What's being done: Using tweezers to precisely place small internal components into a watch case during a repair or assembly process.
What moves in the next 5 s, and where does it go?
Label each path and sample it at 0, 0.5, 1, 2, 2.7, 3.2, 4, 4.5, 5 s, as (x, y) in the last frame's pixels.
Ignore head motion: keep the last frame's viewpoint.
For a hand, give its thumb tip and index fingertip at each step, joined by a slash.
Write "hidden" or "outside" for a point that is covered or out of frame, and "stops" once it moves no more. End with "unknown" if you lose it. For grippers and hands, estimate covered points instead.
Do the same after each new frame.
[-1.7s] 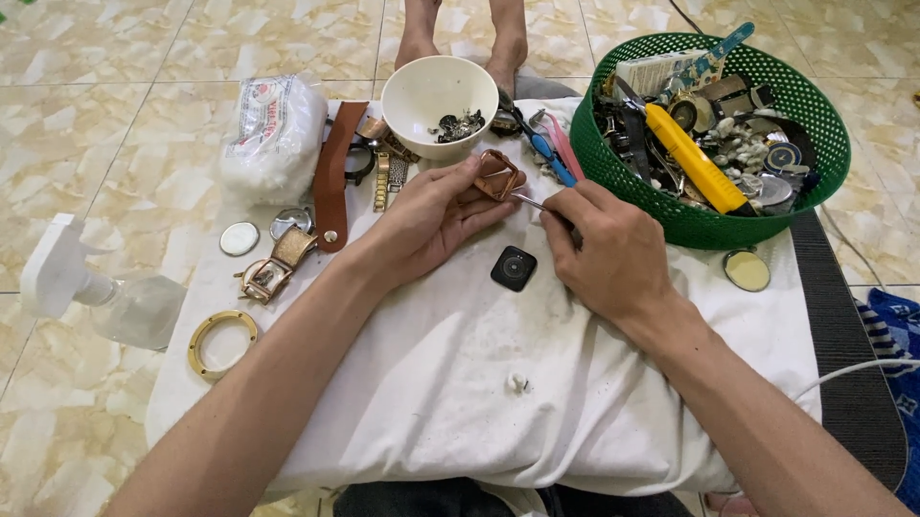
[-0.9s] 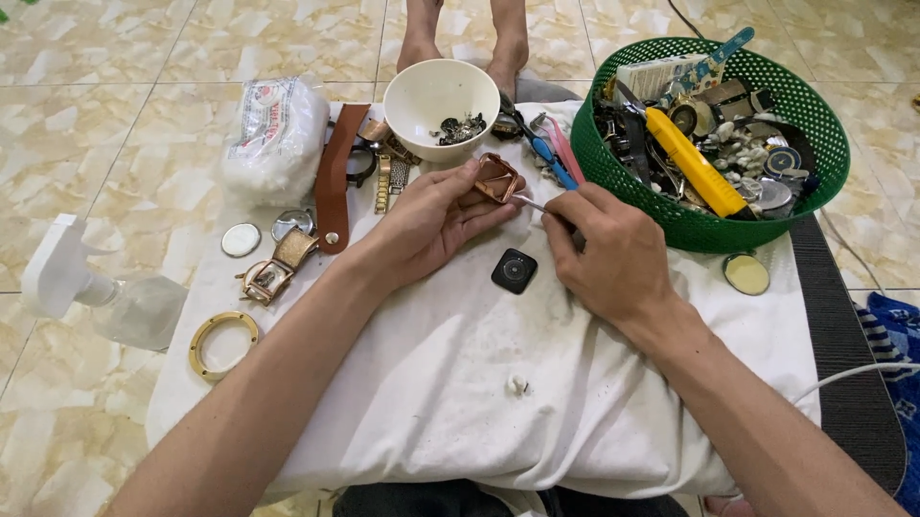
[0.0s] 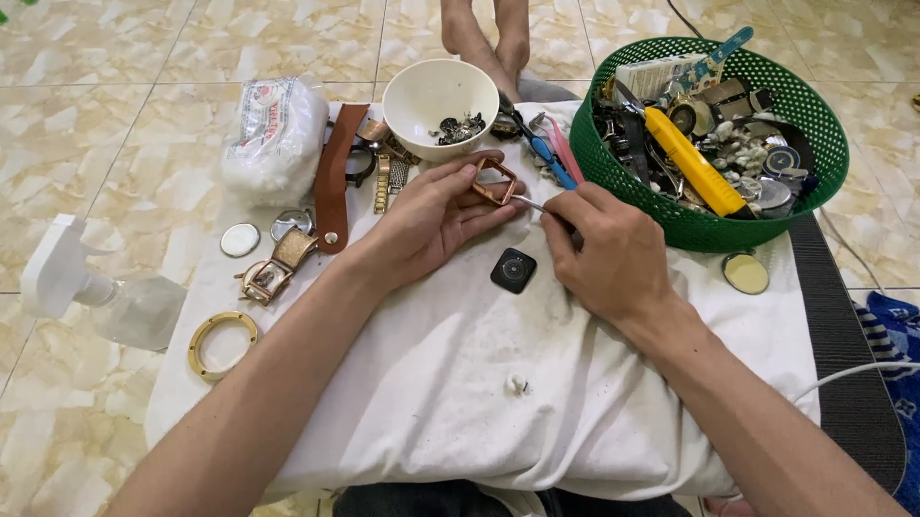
rose-gold rectangular watch case: (493, 181) (491, 190) (496, 191) (495, 200) (491, 195) stops
left hand: (467, 164)/(496, 148) (465, 168)/(492, 158) (474, 168)/(512, 165) (480, 174)/(520, 175) (479, 166)/(518, 164) stops
right hand: (549, 208)/(545, 213) (543, 208)/(542, 212) (543, 208)/(540, 210) (543, 210)/(540, 212) (534, 214)/(531, 214) (533, 210)/(524, 207) stops

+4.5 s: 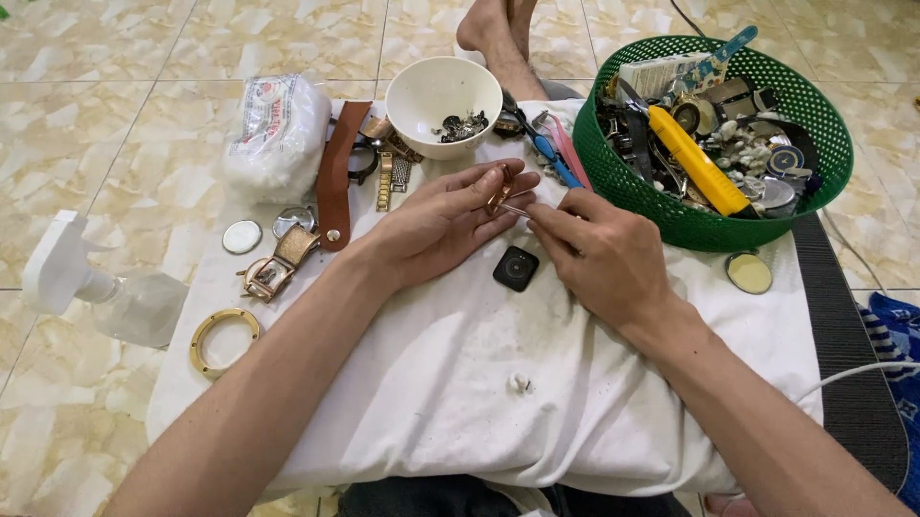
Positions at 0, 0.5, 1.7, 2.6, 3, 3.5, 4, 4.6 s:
left hand: (494, 169)/(518, 162) (487, 167)/(517, 161) (475, 161)/(517, 162) (488, 165)/(519, 150) stops
right hand: (534, 216)/(525, 209) (533, 214)/(526, 212) (539, 208)/(532, 207) (548, 202)/(542, 205) (545, 202)/(543, 207) stops

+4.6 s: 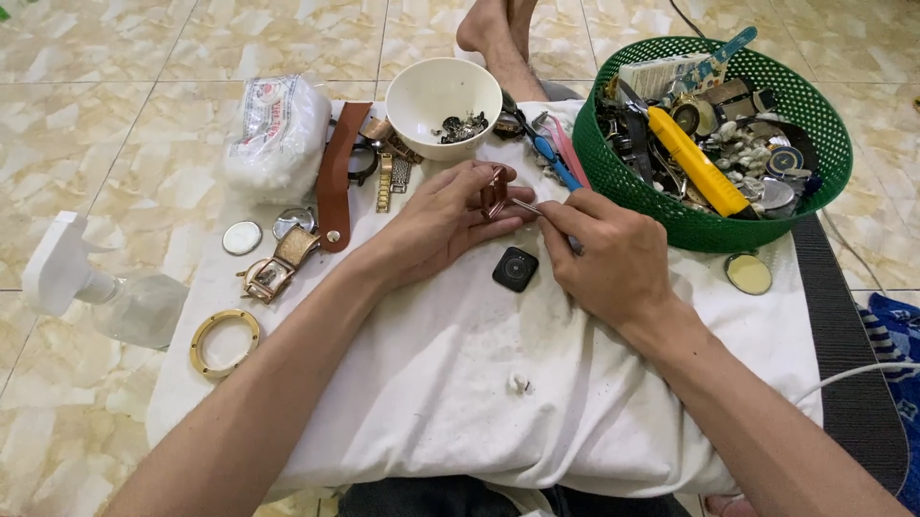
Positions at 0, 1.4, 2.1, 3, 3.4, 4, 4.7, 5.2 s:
metal tweezers: (546, 217) (542, 215) (542, 212) (540, 217) (541, 211) (571, 192) (548, 217) (549, 220)
left hand: (485, 165)/(512, 170) (483, 148)/(509, 181) (489, 152)/(513, 186) (488, 154)/(514, 189) (493, 159)/(514, 185) (507, 197)/(508, 155) (501, 227)/(519, 140) (504, 230)/(520, 142)
right hand: (544, 208)/(539, 213) (540, 211)/(535, 212) (543, 207)/(532, 208) (543, 217)/(528, 212) (546, 208)/(531, 207) (574, 186)/(567, 179) (545, 208)/(536, 206) (538, 215)/(536, 208)

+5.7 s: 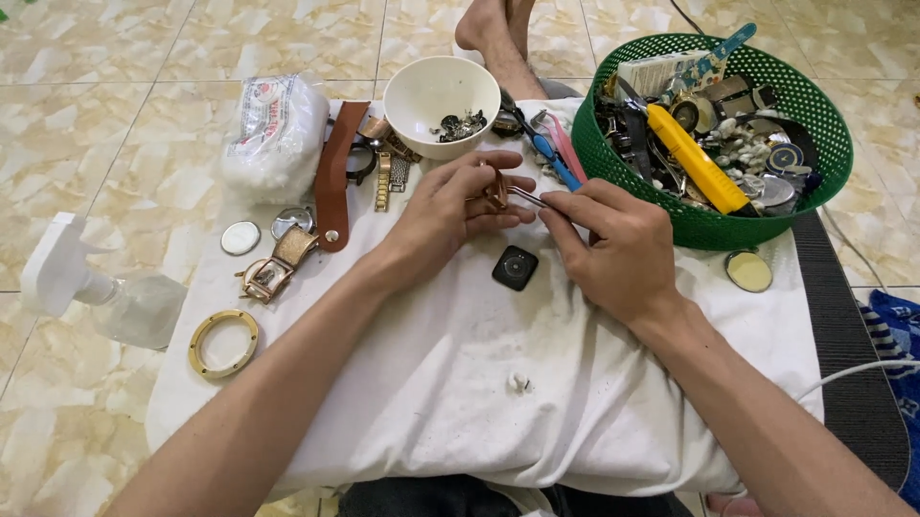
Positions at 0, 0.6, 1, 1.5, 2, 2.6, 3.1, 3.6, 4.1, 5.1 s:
rose-gold rectangular watch case: (494, 187) (498, 182) (500, 181) (500, 182) (508, 185) (515, 189) (510, 193) stops
left hand: (484, 166)/(518, 153) (490, 162)/(513, 141) (477, 153)/(501, 157) (478, 149)/(496, 165) (515, 196)/(505, 167) (531, 226)/(526, 160) (525, 229)/(520, 161) (527, 234)/(520, 164) stops
right hand: (552, 201)/(542, 199) (551, 203)/(546, 201) (557, 199)/(551, 199) (558, 192)/(550, 190) (555, 190)/(549, 187) (545, 202)/(524, 193) (541, 208)/(541, 198) (543, 207)/(539, 208) stops

